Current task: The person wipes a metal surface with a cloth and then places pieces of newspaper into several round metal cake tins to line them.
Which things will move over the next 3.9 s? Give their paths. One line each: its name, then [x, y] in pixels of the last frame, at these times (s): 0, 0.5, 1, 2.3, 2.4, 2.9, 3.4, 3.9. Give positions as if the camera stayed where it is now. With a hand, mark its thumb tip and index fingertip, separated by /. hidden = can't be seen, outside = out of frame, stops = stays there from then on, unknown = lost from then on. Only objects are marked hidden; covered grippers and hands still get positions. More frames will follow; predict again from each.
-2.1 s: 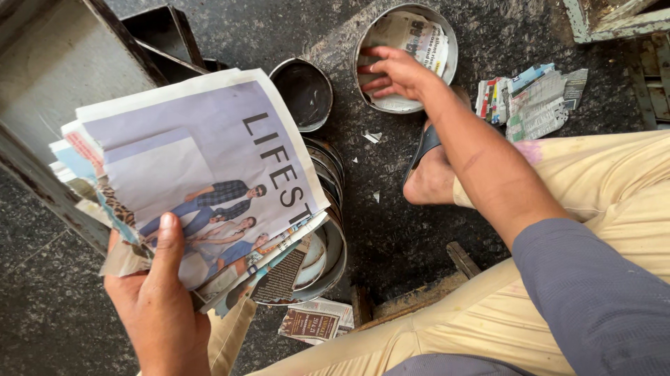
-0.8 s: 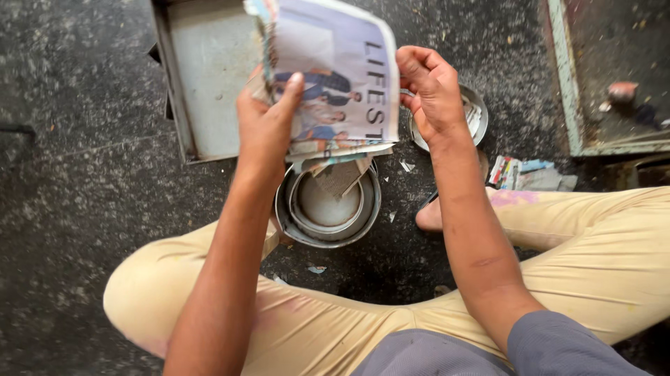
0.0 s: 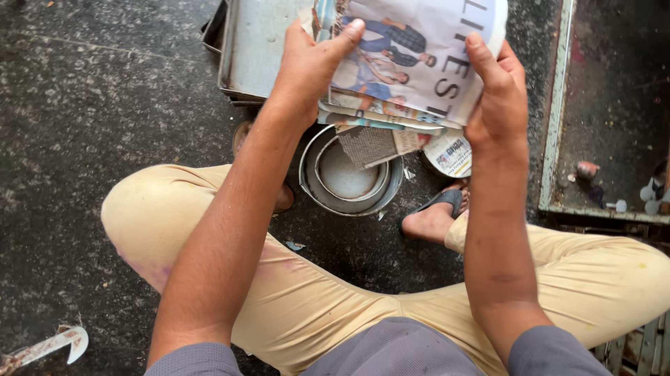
stack of torn newspaper sheets: [408, 63] [422, 20] [426, 71] [348, 77] [343, 71] [322, 64] [297, 63] [297, 63]
small bundle of newspaper squares: hidden hidden hidden [403, 107] [405, 112] [437, 112] [408, 85] [402, 82]
left hand: [360, 28]/[360, 26] [372, 61]/[397, 40] [417, 162]/[417, 91] [345, 61]/[358, 61] [335, 46]/[346, 50] [290, 59]/[284, 66] [387, 86]/[388, 75] [382, 83]/[377, 66]
right hand: [475, 42]/[466, 33] [526, 65]/[472, 50] [451, 115]/[479, 66] [407, 115]/[399, 95] [407, 120]/[407, 97] [438, 127]/[437, 105] [427, 91]/[439, 56] [445, 74]/[445, 77]

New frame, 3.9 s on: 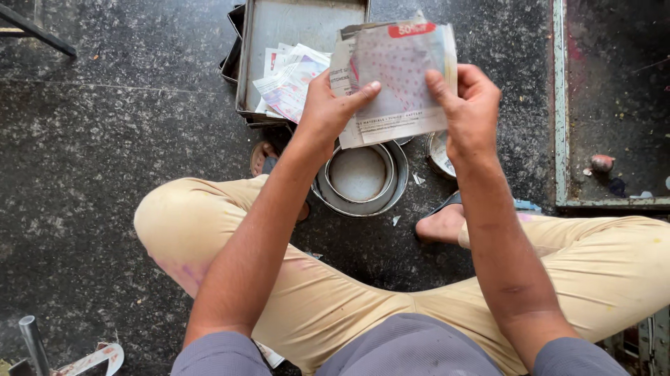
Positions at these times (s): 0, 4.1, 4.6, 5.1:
small bundle of newspaper squares: [396, 84] [318, 91] stops
left hand: [376, 86]/[370, 71] [296, 64]/[284, 67] [298, 59]/[286, 62] [302, 58]/[287, 60]
right hand: [435, 73]/[435, 76] [350, 205]/[329, 186] [355, 201]/[336, 167] [359, 202]/[340, 177]

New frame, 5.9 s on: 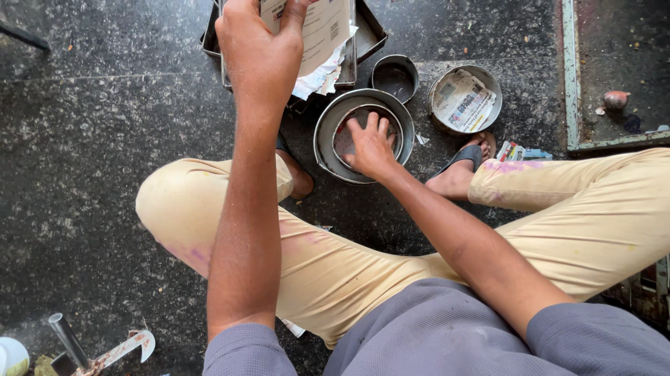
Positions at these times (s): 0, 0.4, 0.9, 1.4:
small bundle of newspaper squares: [317, 31] [314, 30] [312, 18] [316, 22]
small round cake tin: [367, 139] [367, 139] [377, 136] [391, 102]
left hand: outside outside outside [311, 10]/outside
right hand: [348, 159]/[351, 123] [344, 142]/[358, 119] [369, 132]/[373, 117] [421, 98]/[419, 92]

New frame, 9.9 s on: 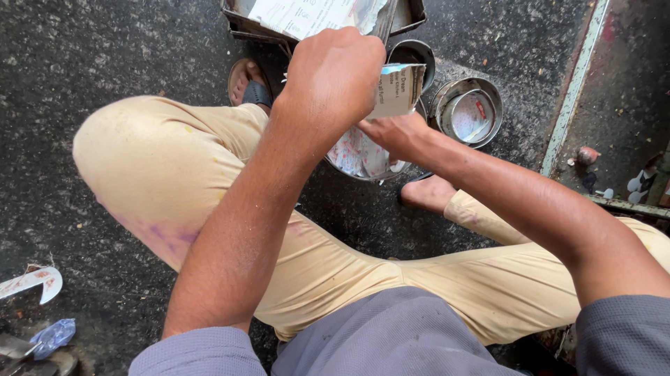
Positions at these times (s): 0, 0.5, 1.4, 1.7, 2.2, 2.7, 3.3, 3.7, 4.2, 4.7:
small bundle of newspaper squares: [394, 92] [392, 90] [395, 76] [398, 77] [403, 73] [406, 66] [404, 72] [407, 76] [399, 76] [407, 72]
newspaper piece with pink speckled print: [363, 148] [369, 148] [373, 145] [376, 144] [379, 145] [381, 139] [377, 141] [380, 141] [374, 137] [375, 141]
left hand: [355, 78]/[359, 67] [352, 77]/[359, 65] [355, 66]/[367, 51] [359, 73]/[369, 55] [364, 69]/[379, 48] [365, 66]/[379, 44] [366, 75]/[379, 51] [367, 77]/[383, 53] [369, 73]/[383, 45] [371, 76]/[380, 54]
right hand: [397, 165]/[347, 110] [389, 131]/[358, 117] [401, 206]/[401, 158] [356, 166]/[382, 111] [351, 180]/[354, 114] [352, 176]/[339, 128] [354, 179]/[334, 138] [353, 169]/[340, 141] [337, 169]/[369, 103] [344, 148]/[363, 104]

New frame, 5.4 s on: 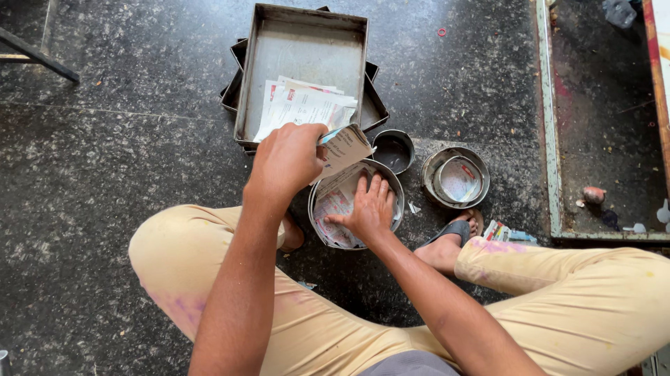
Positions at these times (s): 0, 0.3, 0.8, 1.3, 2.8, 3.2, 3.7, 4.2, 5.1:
small bundle of newspaper squares: [341, 149] [344, 144] [343, 144] [343, 143] [348, 146] [355, 146] [350, 124] [368, 136] [327, 134]
large round cake tin: [357, 204] [357, 204] [357, 204] [357, 204] [377, 195] [486, 150] [489, 176] [467, 182] [467, 182]
newspaper piece with pink speckled print: [353, 207] [357, 200] [359, 203] [354, 205] [377, 198] [485, 151] [491, 177] [469, 183] [469, 183]
left hand: [319, 155]/[322, 141] [318, 148]/[324, 134] [318, 144]/[323, 132] [315, 142]/[321, 129] [320, 150]/[330, 139] [334, 146]/[334, 131] [334, 131]/[329, 120] [361, 130]/[354, 122] [314, 101]/[303, 105]
right hand: [326, 222]/[367, 174] [327, 218]/[367, 172] [342, 238]/[355, 172] [362, 244]/[350, 177] [418, 181]/[420, 178] [490, 189]/[497, 185] [461, 165]/[469, 172] [404, 144]/[400, 139] [416, 154]/[413, 160]

